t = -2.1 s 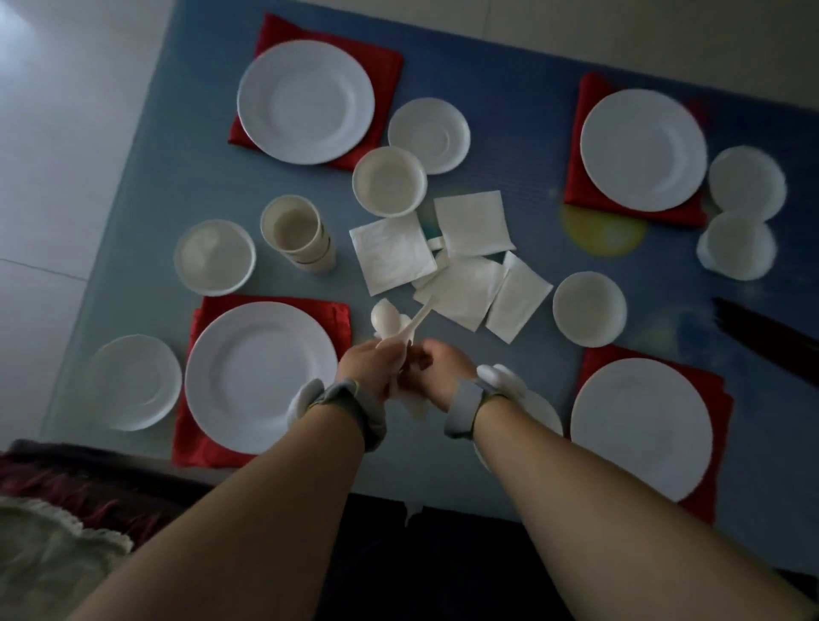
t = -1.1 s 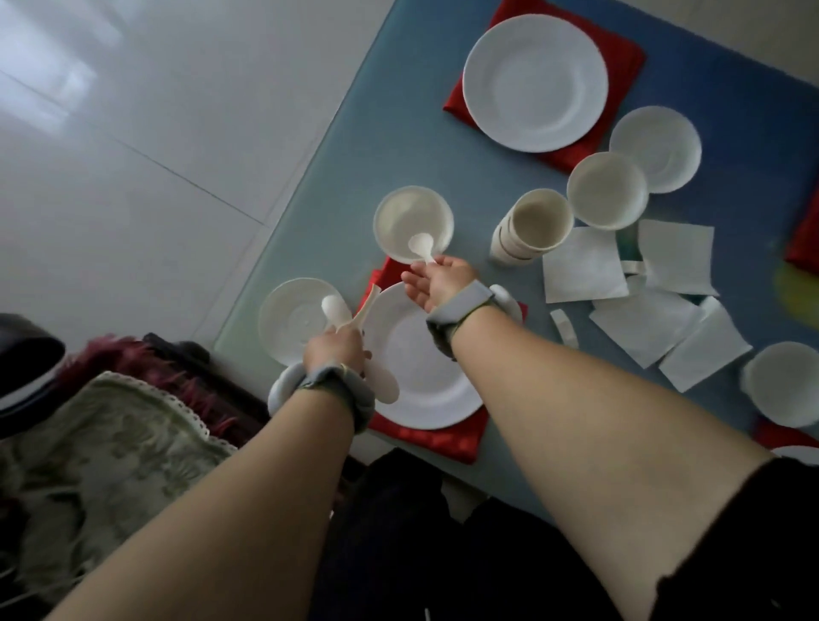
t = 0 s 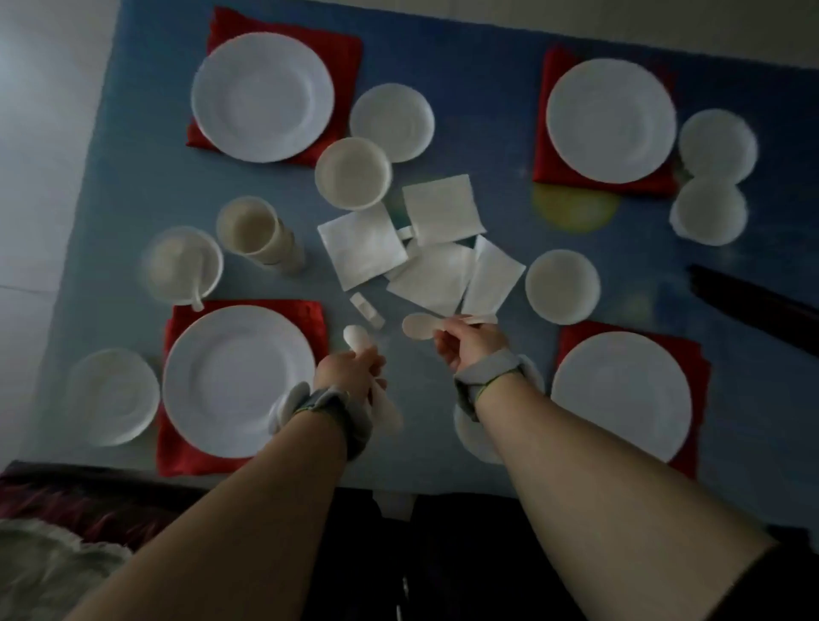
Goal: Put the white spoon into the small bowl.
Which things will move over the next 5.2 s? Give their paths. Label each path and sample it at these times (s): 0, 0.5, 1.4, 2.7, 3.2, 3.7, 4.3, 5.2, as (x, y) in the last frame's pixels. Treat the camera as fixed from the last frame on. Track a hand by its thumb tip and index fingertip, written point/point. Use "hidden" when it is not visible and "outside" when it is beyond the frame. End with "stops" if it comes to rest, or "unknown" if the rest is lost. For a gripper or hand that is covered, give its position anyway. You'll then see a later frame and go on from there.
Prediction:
white spoon: (440, 324) (576, 304) (600, 293) (571, 287) (555, 311) stops
white spoon: (360, 342) (485, 317) (504, 299) (526, 290) (522, 294) (522, 294) (606, 249) (712, 187)
white spoon: (384, 407) (501, 385) (503, 382) (525, 363) (527, 369) (526, 368) (541, 338) (590, 277)
left hand: (363, 350)/(374, 361) (521, 335)/(525, 342) (543, 315)/(550, 332) (566, 293)/(567, 300) (558, 299)/(564, 302) (558, 298)/(561, 304) (579, 267)/(571, 274) (605, 263)/(598, 247)
right hand: (431, 319)/(433, 322) (586, 309)/(577, 310) (539, 308)/(542, 323) (614, 294)/(597, 311) (609, 284)/(593, 308) (605, 291)/(596, 312) (619, 265)/(620, 263) (749, 166)/(717, 176)

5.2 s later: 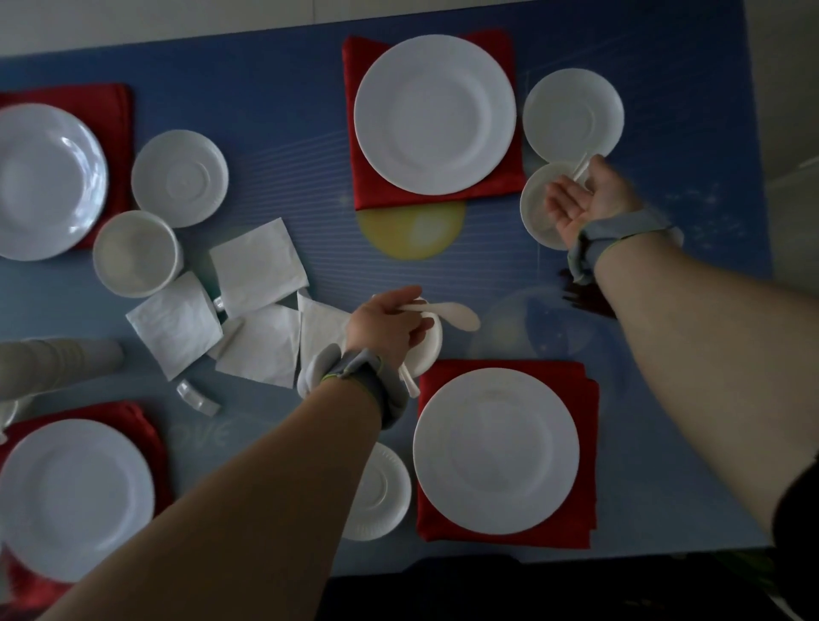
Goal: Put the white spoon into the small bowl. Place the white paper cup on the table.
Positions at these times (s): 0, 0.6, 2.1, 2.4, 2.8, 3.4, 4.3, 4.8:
white spoon: (576, 175) (554, 194) stops
white spoon: (444, 312) (373, 246) (141, 244) stops
stack of white paper cups: (17, 364) (17, 364) (17, 364) (17, 364) (17, 364) (17, 364) (41, 454) outside
left hand: (420, 317)/(419, 293) (375, 282)/(387, 284) (115, 362)/(112, 366) (121, 391)/(123, 393) (102, 431)/(98, 435) (22, 462)/(19, 461) outside/(64, 422) unknown
right hand: (590, 155)/(563, 170) (380, 293)/(377, 296) (108, 220)/(120, 197) (103, 298)/(102, 304) (82, 385)/(68, 400) outside/(23, 318) (84, 420)/(43, 442) outside

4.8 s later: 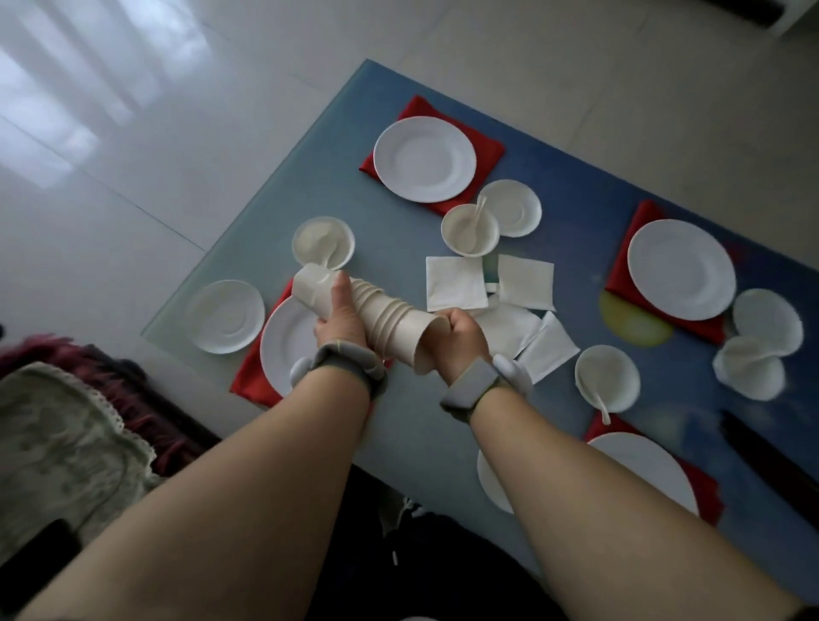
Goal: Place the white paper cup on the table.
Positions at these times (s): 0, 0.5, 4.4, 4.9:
white paper cup: hidden hidden (687, 410) (659, 406)
stack of white paper cups: (369, 318) (257, 273) (542, 342) (546, 342)
right hand: (423, 312)/(426, 318) (400, 280)/(384, 270) (701, 421)/(702, 412) (677, 407)/(684, 405)

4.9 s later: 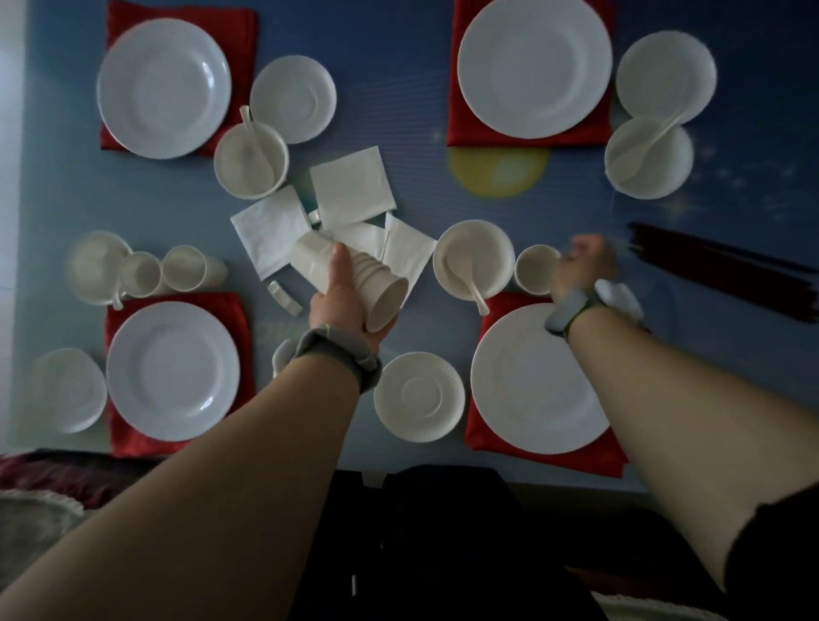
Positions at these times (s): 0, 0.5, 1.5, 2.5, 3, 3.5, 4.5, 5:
stack of white paper cups: (348, 278) (362, 269) (348, 274) (359, 265) (350, 249) (373, 223) (360, 226) (358, 226)
left hand: (339, 239)/(350, 274) (358, 224)/(374, 263) (352, 243)/(369, 274) (365, 231)/(385, 258) (364, 223)/(376, 249) (384, 198)/(400, 221) (376, 200)/(393, 226) (368, 200)/(392, 227)
right hand: (548, 265)/(563, 254) (413, 275)/(428, 270) (581, 326)/(584, 310) (401, 259)/(403, 254) unknown

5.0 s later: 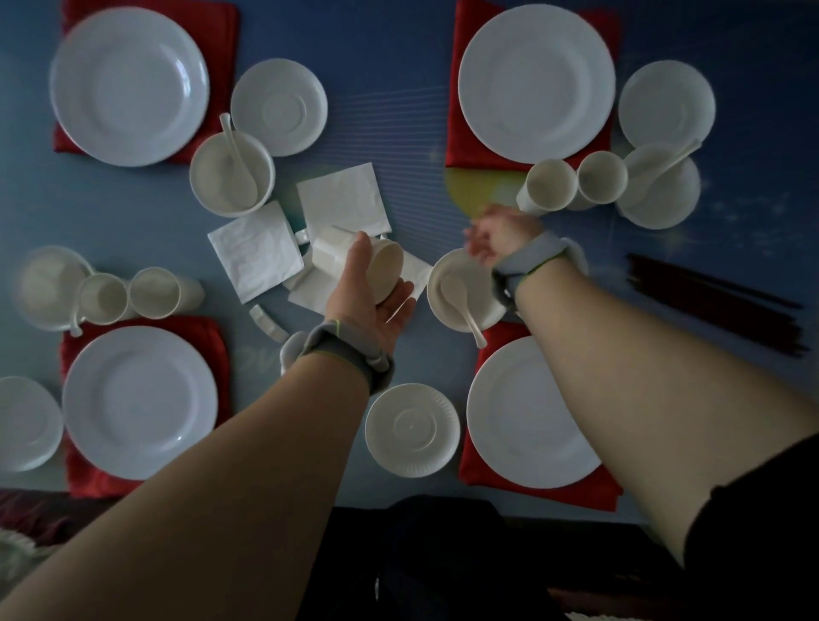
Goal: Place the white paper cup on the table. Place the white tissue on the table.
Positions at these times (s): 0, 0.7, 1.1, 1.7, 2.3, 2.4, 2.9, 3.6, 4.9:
white paper cup: hidden (257, 244) (165, 191) (182, 177) (167, 168) stops
stack of white paper cups: (357, 260) (213, 232) (50, 182) (142, 209) (120, 177) stops
white tissue: (256, 250) (256, 250) (256, 250) (256, 250) (256, 250) (256, 250) (256, 250) (256, 250) (279, 276)
white tissue: (415, 271) (415, 271) (415, 271) (415, 271) (415, 271) (415, 271) (415, 271) (415, 271) (275, 271)
left hand: (370, 234)/(393, 260) (225, 208)/(263, 222) (50, 157)/(84, 203) (108, 206)/(123, 211) (103, 203)/(105, 191) (100, 202)/(97, 190) (96, 209)/(75, 190) (266, 306)/(280, 296) (305, 279)/(309, 292)
right hand: (476, 231)/(478, 216) (254, 227)/(244, 212) (176, 190)/(172, 177) (191, 189)/(192, 189) (184, 191)/(194, 193) (184, 196)/(203, 195) (218, 190)/(198, 181) (375, 304)/(366, 298) (303, 303)/(302, 294)

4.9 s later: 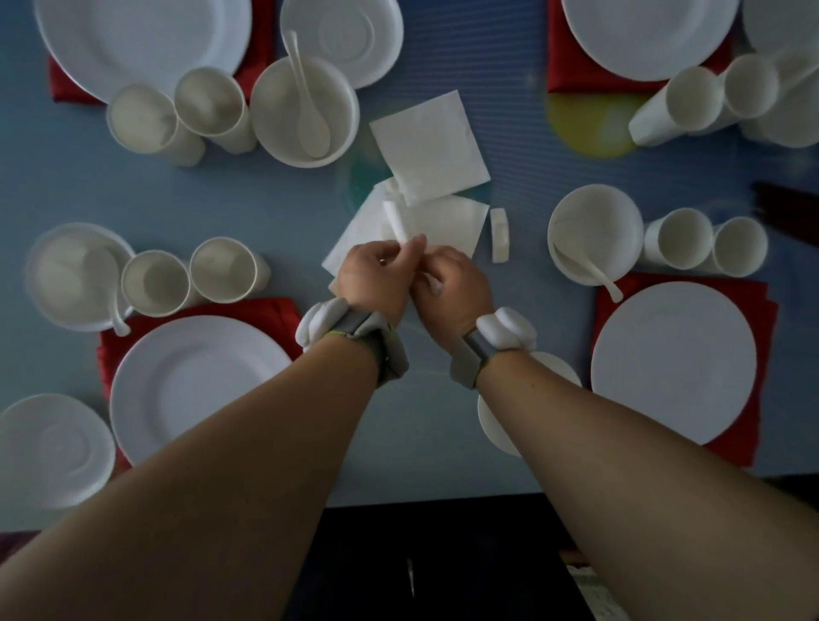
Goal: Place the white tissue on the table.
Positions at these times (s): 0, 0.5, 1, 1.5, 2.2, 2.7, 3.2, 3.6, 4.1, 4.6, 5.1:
white tissue: (366, 239) (374, 261) (364, 266) (360, 285) (265, 383) (252, 389) (274, 388) (416, 390) (725, 364) (779, 360) outside
white tissue: (429, 147) (429, 147) (416, 136) (410, 194) (379, 409) stops
white tissue: (450, 224) (426, 239) (409, 215) (403, 241) (380, 465) (402, 464) (426, 462) (555, 424) outside (816, 400) outside
white tissue: (398, 224) (331, 240) (334, 238) (322, 244) (176, 379) (163, 375) (191, 363) (355, 340) (701, 314) (784, 311) outside
left hand: (417, 236)/(416, 254) (335, 254)/(313, 238) (331, 255)/(342, 257) (316, 271)/(324, 268) (190, 406)/(194, 393) (176, 406)/(186, 392) (201, 403)/(208, 387) (359, 392)/(349, 372) (732, 359)/(689, 344) (805, 345)/(754, 337) outside
right hand: (417, 266)/(406, 257) (430, 240)/(465, 207) (438, 207)/(438, 208) (434, 264)/(426, 262) (405, 447)/(402, 439) unknown

